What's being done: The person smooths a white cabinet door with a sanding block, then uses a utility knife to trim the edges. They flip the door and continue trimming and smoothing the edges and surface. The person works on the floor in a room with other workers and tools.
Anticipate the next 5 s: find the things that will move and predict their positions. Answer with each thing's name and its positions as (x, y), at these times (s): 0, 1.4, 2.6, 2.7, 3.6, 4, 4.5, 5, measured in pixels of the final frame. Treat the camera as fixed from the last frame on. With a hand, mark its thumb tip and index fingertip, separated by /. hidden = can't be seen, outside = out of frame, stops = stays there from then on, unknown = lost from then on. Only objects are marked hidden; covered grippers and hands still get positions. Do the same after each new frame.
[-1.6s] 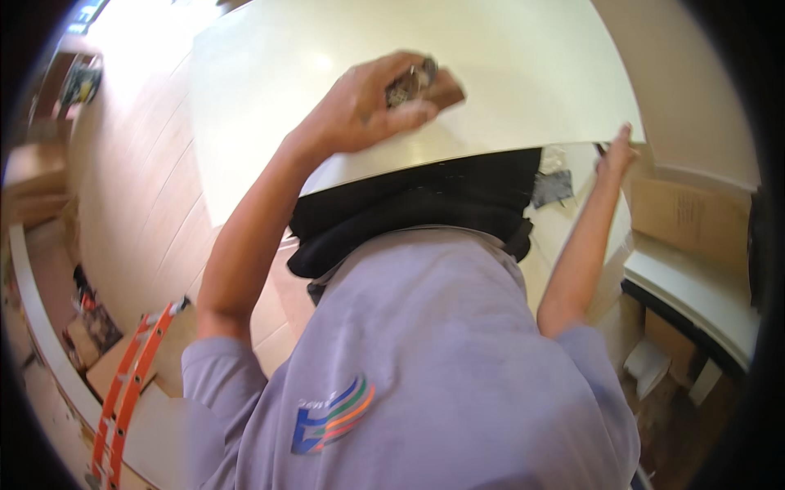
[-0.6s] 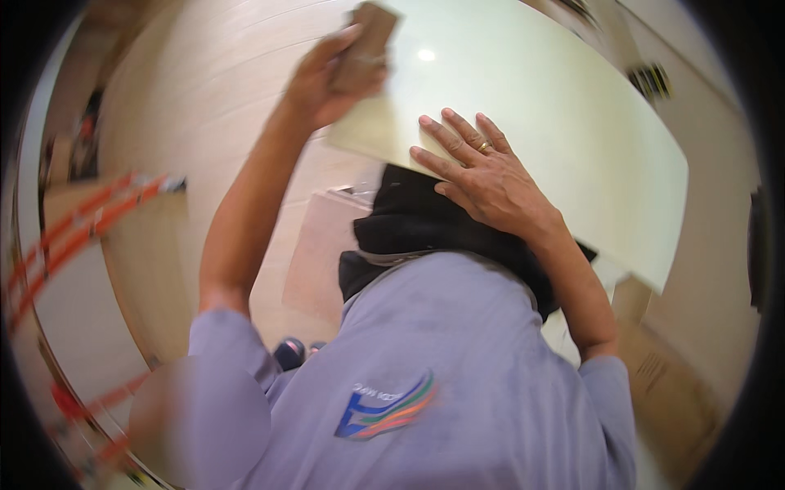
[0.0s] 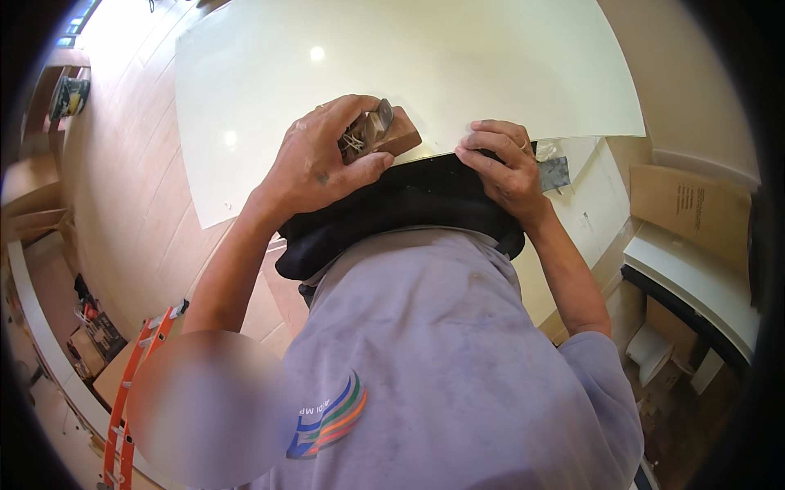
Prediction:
white cabinet door: (405, 71) (379, 74) (399, 41) (399, 41) (399, 41) (399, 41) (429, 25) (419, 22)
brown wooden block plane: (380, 135) (216, 233) (255, 83) (255, 86) (258, 84) (243, 90) (256, 88) (292, 109)
left hand: (389, 160)/(374, 108) (217, 246)/(206, 212) (220, 74)/(266, 53) (218, 75)/(264, 52) (221, 76)/(269, 55) (209, 85)/(259, 59) (221, 79)/(266, 52) (262, 103)/(293, 84)
right hand: (473, 158)/(463, 153) (481, 133)/(441, 98) (295, 155)/(277, 72) (286, 163)/(263, 85) (281, 111)/(284, 107) (591, 116)/(578, 115) (576, 57)/(559, 52) (573, 64)/(549, 39)

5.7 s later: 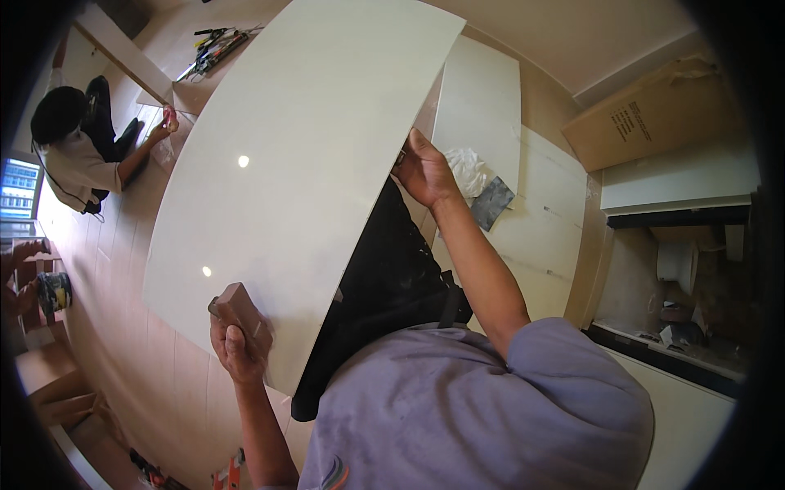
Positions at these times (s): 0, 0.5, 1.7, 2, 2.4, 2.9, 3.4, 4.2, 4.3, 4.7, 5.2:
white cabinet door: (294, 159) (282, 177) (275, 176) (280, 187) (286, 191) (297, 201) (315, 199) (308, 189) (307, 189) (306, 190) (311, 200)
brown wooden block plane: (242, 318) (284, 288) (366, 230) (344, 277) (336, 306) (315, 372) (278, 434) (299, 436) (299, 436) (297, 432) (306, 429)
left hand: (231, 331)/(237, 295) (297, 297)/(278, 263) (384, 244)/(352, 220) (361, 289)/(332, 270) (348, 317)/(324, 299) (326, 380)/(301, 358) (295, 435)/(263, 424) (304, 452)/(294, 400) (303, 450)/(293, 400) (303, 444)/(295, 399) (313, 448)/(301, 394)
right hand: (420, 124)/(396, 120) (391, 97)/(388, 90) (397, 92)/(393, 85) (398, 94)/(393, 80) (398, 92)/(390, 86) (406, 88)/(395, 84) (414, 87)/(403, 84) (409, 84)/(398, 83) stops

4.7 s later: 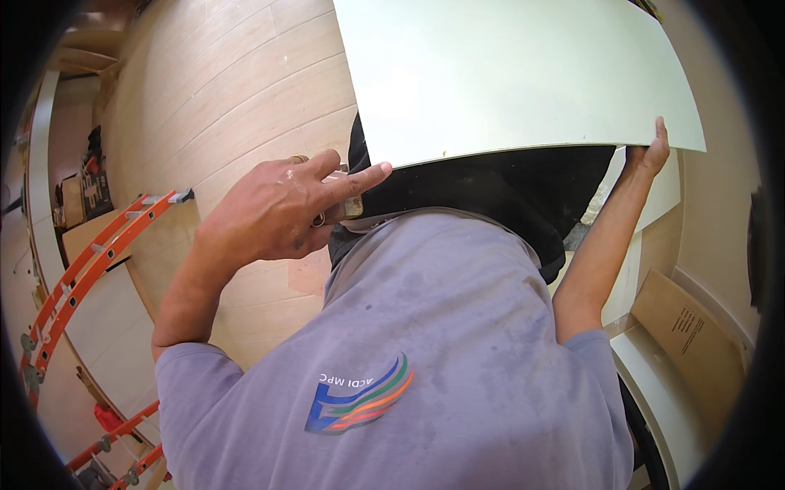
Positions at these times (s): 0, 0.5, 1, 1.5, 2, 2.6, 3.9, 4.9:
white cabinet door: (521, 67) (519, 77) (519, 54) (525, 49) (512, 61) (517, 71) (520, 71) (521, 62)
brown wooden block plane: (335, 201) (342, 209) (533, 136) (593, 141) (488, 150) (314, 162) (315, 193) (315, 205)
left hand: (317, 222)/(386, 167) (321, 236)/(384, 172) (536, 160)/(541, 114) (588, 160)/(589, 124) (478, 172)/(496, 130) (327, 186)/(320, 123) (315, 216)/(324, 152) (314, 229)/(341, 159)

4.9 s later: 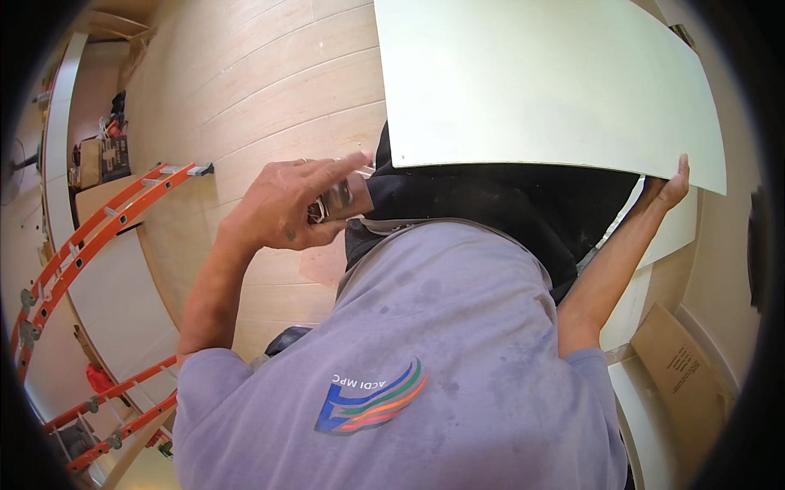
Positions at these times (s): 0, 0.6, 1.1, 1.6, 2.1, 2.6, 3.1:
white cabinet door: (558, 80) (555, 70) (601, 91) (603, 78) (580, 69) (574, 37) (554, 50)
brown wooden block plane: (340, 200) (333, 96) hidden hidden hidden hidden hidden
left hand: (336, 223)/(371, 156) (340, 77)/(337, 85) (342, 134)/(337, 127) (357, 43)/(364, 44) outside outside (397, 12)/(399, 11)
right hand: (683, 155)/(673, 141) (680, 155)/(673, 142) (690, 177)/(687, 166) (689, 164)/(687, 157) (666, 166)/(660, 156) (649, 78)/(648, 81) (639, 91)/(638, 95)

